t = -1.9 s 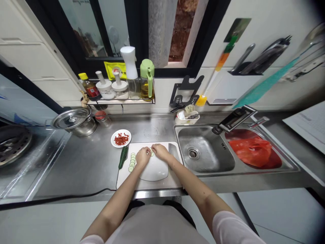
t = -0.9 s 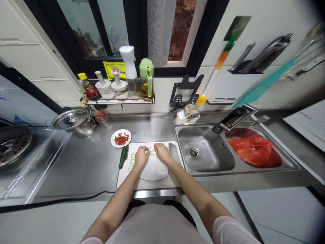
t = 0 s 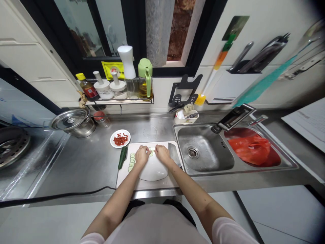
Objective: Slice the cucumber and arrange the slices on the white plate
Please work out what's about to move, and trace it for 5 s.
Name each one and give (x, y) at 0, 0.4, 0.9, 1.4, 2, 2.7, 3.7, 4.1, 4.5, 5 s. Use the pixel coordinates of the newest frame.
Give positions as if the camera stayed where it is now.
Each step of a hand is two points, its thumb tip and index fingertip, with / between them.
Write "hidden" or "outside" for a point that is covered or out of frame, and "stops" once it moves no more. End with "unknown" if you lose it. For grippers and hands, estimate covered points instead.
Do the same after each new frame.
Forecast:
cucumber slice: (130, 169) (130, 169) (130, 169) (130, 169) (130, 169) (130, 168) (147, 157) (149, 156) stops
left hand: (150, 151)/(148, 151) (150, 150)/(148, 152) (150, 151)/(148, 152) (143, 149)/(142, 149) (125, 169)/(125, 168) (130, 171)/(126, 169) (146, 158)/(143, 155) (146, 154)/(146, 160) (149, 154)/(150, 159) (150, 157)/(147, 160)
right hand: (155, 150)/(156, 149) (155, 149)/(156, 150) (159, 150)/(159, 152) (162, 152)/(162, 155) (167, 156)/(167, 158) (165, 159)/(165, 161) (153, 156)/(151, 155) (153, 154)/(151, 156) (153, 157)/(149, 156) (153, 159)/(150, 158)

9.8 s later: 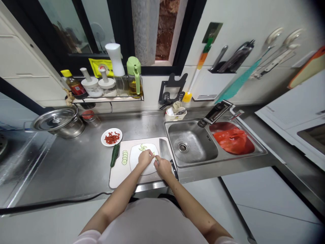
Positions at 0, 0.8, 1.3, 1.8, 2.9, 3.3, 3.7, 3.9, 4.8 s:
cucumber slice: (124, 163) (124, 163) (124, 163) (124, 163) (123, 161) (123, 162) (129, 156) (135, 155) (139, 152)
left hand: (153, 155)/(152, 156) (154, 155)/(151, 156) (153, 155)/(151, 156) (151, 155)/(149, 156) (123, 162)/(119, 162) (123, 162)/(121, 163) (128, 154)/(126, 154) (133, 154)/(132, 153) (138, 153)/(135, 156)
right hand: (157, 161)/(156, 159) (157, 160)/(157, 160) (157, 160)/(157, 159) (159, 157)/(159, 156) (150, 159)/(149, 159) (150, 161)/(149, 161) (145, 155)/(144, 154) (139, 153)/(138, 151) (142, 156)/(140, 154)

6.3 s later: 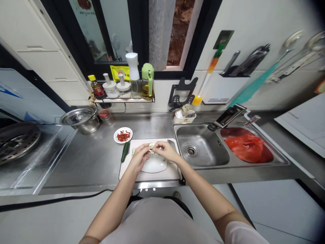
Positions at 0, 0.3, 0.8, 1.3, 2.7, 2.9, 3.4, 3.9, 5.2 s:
cucumber slice: (151, 148) (155, 148) (160, 153) (161, 154) (162, 155) stops
left hand: (152, 147)/(151, 146) (156, 148)/(153, 145) (160, 153)/(157, 152) (160, 156)/(159, 155) (159, 157)/(160, 156) (159, 156)/(159, 156) (162, 155)/(160, 155) stops
right hand: (153, 149)/(154, 150) (156, 148)/(157, 148) (161, 152)/(161, 152) (164, 154)/(163, 154) (164, 153)/(163, 155) (165, 152)/(164, 153) (167, 154)/(166, 153) stops

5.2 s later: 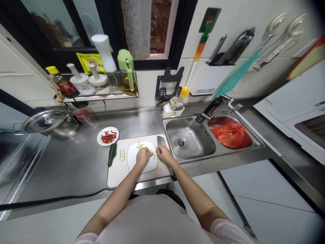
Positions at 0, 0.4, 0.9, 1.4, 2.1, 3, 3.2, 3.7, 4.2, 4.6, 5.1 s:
cucumber slice: (122, 159) (122, 159) (122, 159) (121, 158) (126, 153) (133, 153) (132, 153) (133, 152) (136, 150) (137, 154) (140, 162)
left hand: (152, 153)/(149, 153) (152, 152)/(150, 154) (143, 153)/(141, 155) (121, 159)/(119, 160) (125, 152)/(123, 151) (132, 147)/(134, 153) (133, 149)/(130, 153) (136, 154)/(134, 155) (138, 149)/(137, 146) (139, 155)/(137, 148) (139, 163)/(140, 158)
right hand: (158, 151)/(157, 151) (159, 149)/(158, 149) (158, 149)/(158, 150) (156, 152)/(157, 153) (147, 153)/(148, 154) (135, 150)/(134, 152) (135, 151)/(134, 153) (137, 154)/(137, 155) (139, 149)/(140, 151) (140, 155)/(141, 155) (143, 163)/(143, 163)

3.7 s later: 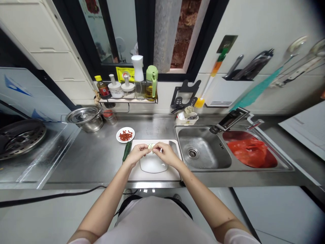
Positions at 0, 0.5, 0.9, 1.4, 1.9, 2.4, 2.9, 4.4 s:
cucumber slice: (151, 147) (153, 146) (153, 151) (153, 161) (152, 164) (152, 166) stops
left hand: (153, 149)/(150, 151) (154, 146)/(153, 144) (154, 153)/(152, 147) (151, 162)/(152, 158) (149, 165)/(151, 162) (150, 165)/(152, 164) (150, 166)/(151, 164) (128, 154)/(128, 151)
right hand: (154, 150)/(153, 151) (155, 147)/(155, 149) (154, 154)/(155, 154) (155, 163)/(155, 163) (155, 166)/(154, 166) (155, 168)/(153, 168) (154, 169)/(153, 168) (167, 155)/(164, 155)

